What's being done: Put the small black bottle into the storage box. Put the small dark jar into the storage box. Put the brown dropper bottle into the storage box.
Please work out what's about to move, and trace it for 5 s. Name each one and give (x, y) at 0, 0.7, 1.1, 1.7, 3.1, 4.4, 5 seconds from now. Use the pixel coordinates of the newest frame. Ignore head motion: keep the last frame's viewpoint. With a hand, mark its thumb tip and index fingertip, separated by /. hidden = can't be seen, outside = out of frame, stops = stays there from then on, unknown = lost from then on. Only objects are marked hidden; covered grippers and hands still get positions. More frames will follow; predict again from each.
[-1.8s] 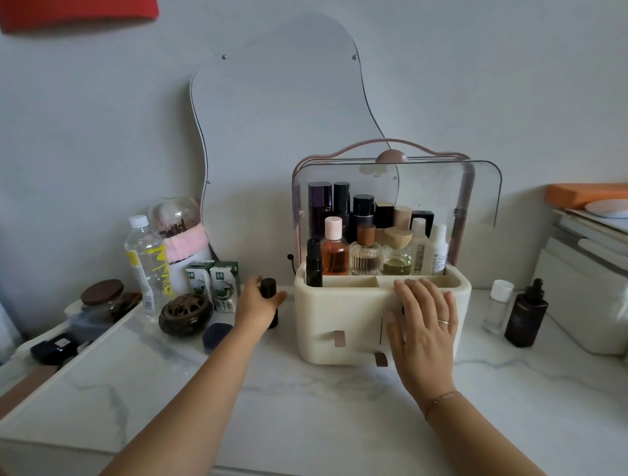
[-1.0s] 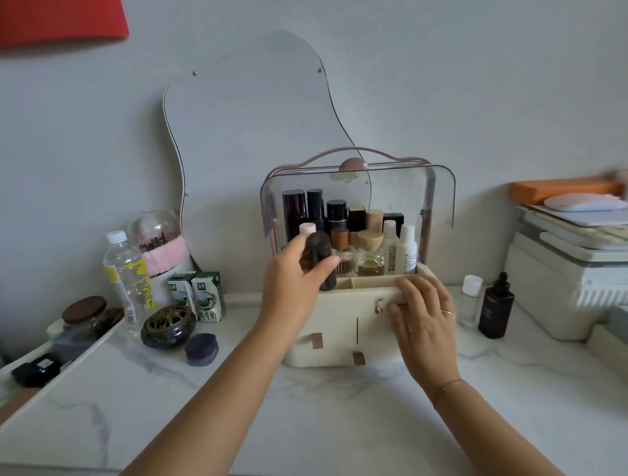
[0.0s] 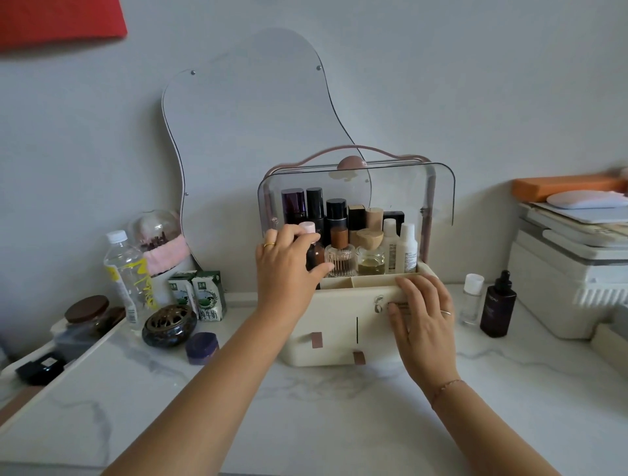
small dark purple jar: (202, 347) (202, 345) (292, 338) (350, 259) (335, 282) stops
brown dropper bottle: (498, 307) (498, 307) (498, 307) (498, 307) (498, 307) (370, 261) (370, 263)
left hand: (330, 264)/(316, 236) (215, 351)/(202, 334) (315, 355)/(300, 311) (309, 305)/(296, 283) (305, 316)/(294, 285) stops
right hand: (394, 301)/(399, 279) (392, 301)/(399, 280) (341, 325)/(348, 292) (337, 275)/(342, 254) (491, 269)/(515, 261) (367, 264)/(368, 250) (462, 282)/(495, 266)

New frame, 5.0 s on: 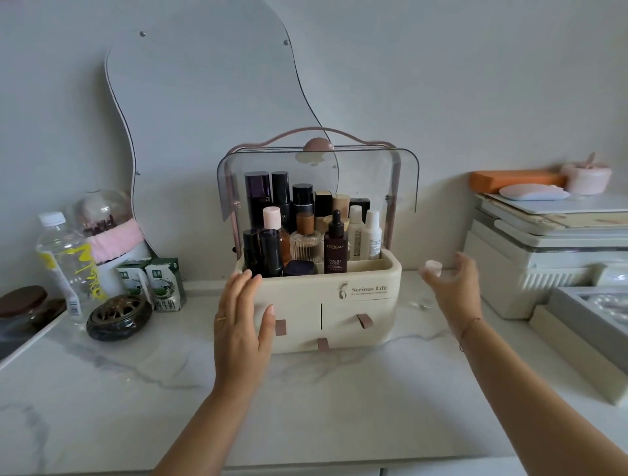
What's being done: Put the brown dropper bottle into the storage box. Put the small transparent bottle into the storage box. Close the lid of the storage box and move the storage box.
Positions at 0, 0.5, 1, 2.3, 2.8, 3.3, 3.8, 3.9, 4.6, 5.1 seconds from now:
small transparent bottle with white cap: (430, 284) (420, 293) (422, 303) (371, 246) stops
left hand: (268, 303)/(256, 273) (268, 302)/(256, 273) (268, 303)/(257, 273) (269, 303)/(256, 274) (268, 285)/(248, 260) (264, 252)/(258, 238) (275, 255)/(269, 232) (278, 253)/(272, 235) (251, 234)/(239, 220) (211, 212)/(226, 194)
right hand: (422, 268)/(452, 253) (411, 286)/(419, 277) (412, 303)/(417, 295) (361, 257)/(368, 253) (368, 243)/(388, 217) (364, 233)/(364, 216) (322, 226)/(332, 211) (322, 230)/(333, 225) (356, 202)/(357, 189) (403, 205)/(400, 185)

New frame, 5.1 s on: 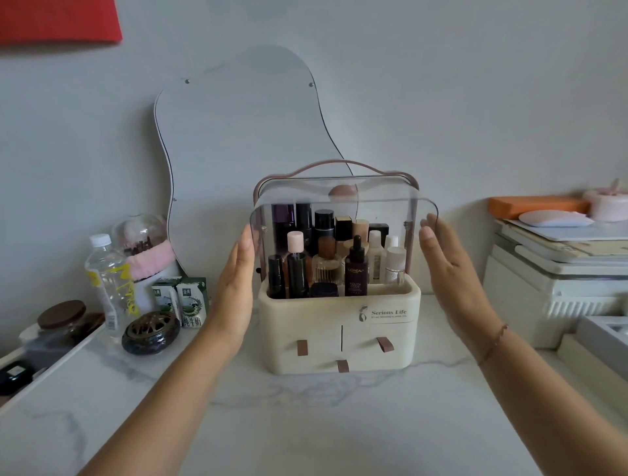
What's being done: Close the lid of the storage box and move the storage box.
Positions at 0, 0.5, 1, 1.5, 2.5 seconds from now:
cream storage box with clear lid: (341, 302) (340, 303) (340, 305) (413, 307) (444, 283)
left hand: (245, 239)/(256, 221) (262, 282)/(261, 266) (283, 303)/(278, 289) (360, 308)/(343, 283) (411, 300)/(383, 271)
right hand: (421, 232)/(417, 213) (402, 286)/(406, 261) (385, 308)/(395, 282) (460, 314)/(474, 289) (491, 289)/(507, 313)

